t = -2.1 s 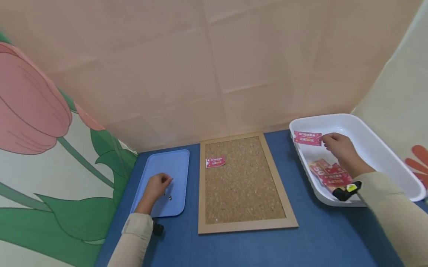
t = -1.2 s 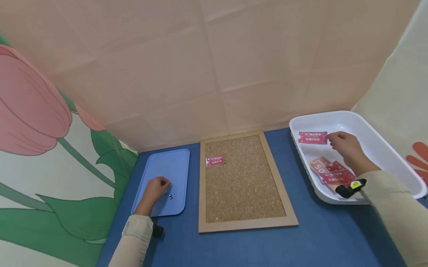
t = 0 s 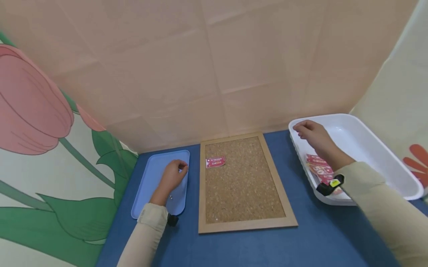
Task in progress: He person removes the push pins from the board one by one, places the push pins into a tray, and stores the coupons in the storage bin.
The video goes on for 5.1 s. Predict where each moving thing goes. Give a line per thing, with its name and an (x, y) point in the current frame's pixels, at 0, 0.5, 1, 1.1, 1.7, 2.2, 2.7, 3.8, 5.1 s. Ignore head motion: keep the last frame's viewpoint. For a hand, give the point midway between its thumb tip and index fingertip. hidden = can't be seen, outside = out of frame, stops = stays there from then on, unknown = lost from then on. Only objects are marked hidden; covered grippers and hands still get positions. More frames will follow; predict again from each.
left hand: (195, 167) (213, 160) stops
right hand: (303, 128) (261, 140) (245, 153) (245, 154) (238, 156) (234, 156) (231, 158) (232, 161) (233, 162)

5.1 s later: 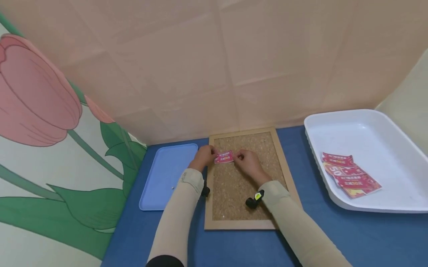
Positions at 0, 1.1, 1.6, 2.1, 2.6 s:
pink coupon: (224, 157) (224, 159) (224, 161) (224, 161) (238, 164)
small metal push pin: (217, 154) (215, 157) (214, 159) (211, 160) (189, 166)
left hand: (225, 155) (222, 156) (222, 160) (215, 161) (195, 168)
right hand: (243, 158) (244, 158) (244, 159) (245, 160) (260, 161)

